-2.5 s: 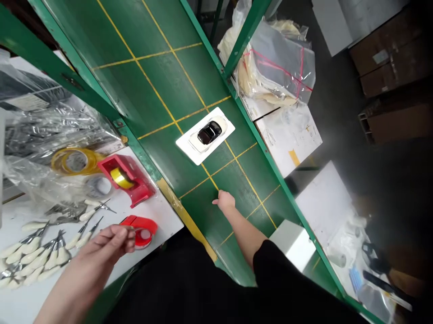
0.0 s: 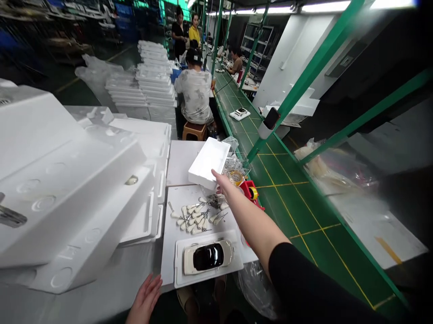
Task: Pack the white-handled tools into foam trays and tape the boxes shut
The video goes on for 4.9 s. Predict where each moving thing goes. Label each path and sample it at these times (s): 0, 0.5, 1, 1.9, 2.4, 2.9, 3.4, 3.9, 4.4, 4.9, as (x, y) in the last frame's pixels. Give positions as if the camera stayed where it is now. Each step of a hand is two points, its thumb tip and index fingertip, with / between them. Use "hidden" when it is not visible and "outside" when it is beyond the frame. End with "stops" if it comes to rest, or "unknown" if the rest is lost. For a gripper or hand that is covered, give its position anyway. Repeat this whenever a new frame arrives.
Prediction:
white foam box lid: (208, 163) (225, 243) (229, 273) (207, 261) (210, 256) stops
metal tweezers in clear sleeve: hidden hidden hidden hidden hidden hidden hidden hidden (218, 167) (228, 206)
left hand: (153, 278)/(153, 273) (141, 294)/(144, 236) (179, 302)/(162, 255) (184, 262)/(174, 263) (204, 213)/(197, 210) (213, 163)/(211, 160) (213, 154)/(213, 153) (187, 174)/(184, 177) (211, 168)/(208, 168) (224, 203)/(219, 203)

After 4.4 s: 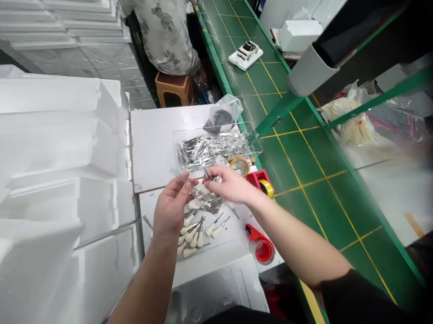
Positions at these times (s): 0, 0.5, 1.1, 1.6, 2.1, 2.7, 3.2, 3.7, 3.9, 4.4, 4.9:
metal tweezers in clear sleeve: (208, 176) (227, 244) (214, 198) hidden hidden outside (188, 313) (186, 323) outside (178, 323) (179, 306)
left hand: (192, 184)/(190, 177) (225, 245)/(216, 231) outside outside unknown
right hand: (206, 185)/(205, 186) (229, 268)/(232, 265) (209, 217)/(211, 217) unknown

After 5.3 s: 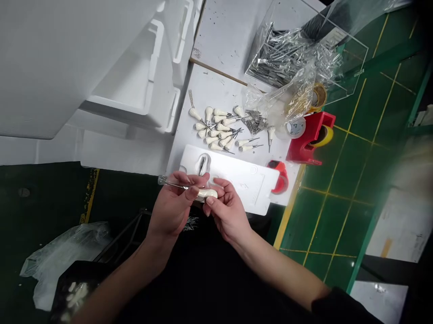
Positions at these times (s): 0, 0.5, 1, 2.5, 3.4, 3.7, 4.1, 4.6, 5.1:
white-handled screwdriver: (203, 193) (248, 161) (244, 164) (199, 165) hidden hidden hidden (204, 166) (204, 166)
left hand: (200, 187)/(191, 185) (204, 170)/(197, 172) (203, 166)/(200, 173) (205, 195)/(203, 178) (220, 172)/(222, 147) (219, 173)/(219, 148) (224, 171)/(214, 150) (301, 176)/(299, 156) (241, 196)/(236, 186)
right hand: (205, 201)/(212, 185) (252, 165)/(256, 156) (249, 169)/(250, 159) (199, 164)/(194, 157) (328, 146)/(334, 142) (320, 142)/(325, 138) (302, 187)/(299, 185) (361, 185)/(372, 186) (256, 208)/(258, 214)

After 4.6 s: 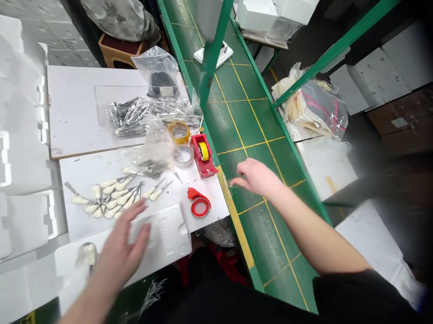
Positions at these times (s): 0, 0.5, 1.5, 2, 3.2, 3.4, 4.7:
red handheld tape dispenser: (199, 203) (199, 203) (199, 203) (199, 203) (199, 203) (198, 201) (223, 224)
left hand: (151, 225)/(148, 205) (96, 289)/(100, 275) (49, 255)/(29, 236) (100, 273)/(93, 245) (73, 263)/(81, 250) (51, 275)/(31, 256) (216, 216)/(215, 216)
right hand: (230, 182)/(239, 177) (121, 287)/(131, 289) (81, 284)/(85, 288) (102, 274)/(130, 259) (116, 246)/(120, 214) (202, 207)/(205, 194) (239, 225)/(236, 209)

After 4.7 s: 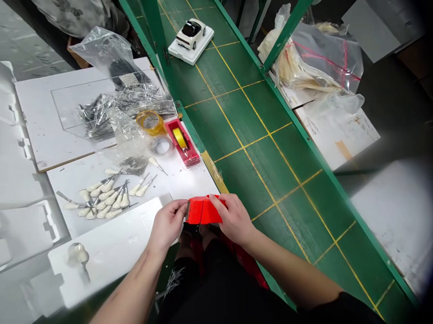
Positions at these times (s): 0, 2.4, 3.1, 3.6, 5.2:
red handheld tape dispenser: (205, 211) (189, 189) stops
left hand: (191, 203)/(193, 203) outside outside (122, 301)/(114, 281) (130, 284)/(123, 264)
right hand: (220, 210)/(210, 194) (114, 186)/(128, 169) outside (163, 258)/(166, 255) (146, 253)/(146, 254)

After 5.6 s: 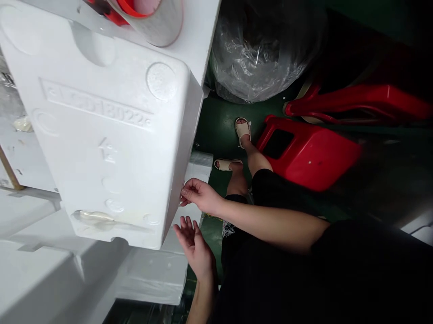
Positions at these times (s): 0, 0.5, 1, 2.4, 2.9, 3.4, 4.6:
white foam box lid: (101, 135) (101, 135) (89, 191) hidden (83, 310) outside hidden
white-handled screwdriver: (98, 217) (98, 217) (57, 216) (60, 311) (176, 106) (162, 117) hidden
metal tweezers in clear sleeve: (128, 225) (128, 225) (79, 230) outside (139, 115) (116, 106) hidden
left hand: (197, 229)/(175, 223) (169, 231)/(173, 217) (152, 210)/(148, 196) unknown
right hand: (180, 191)/(186, 192) (185, 163)/(184, 174) (180, 91)/(143, 117) (125, 288)/(129, 203) (232, 222)/(212, 158) (187, 206)/(182, 145) unknown

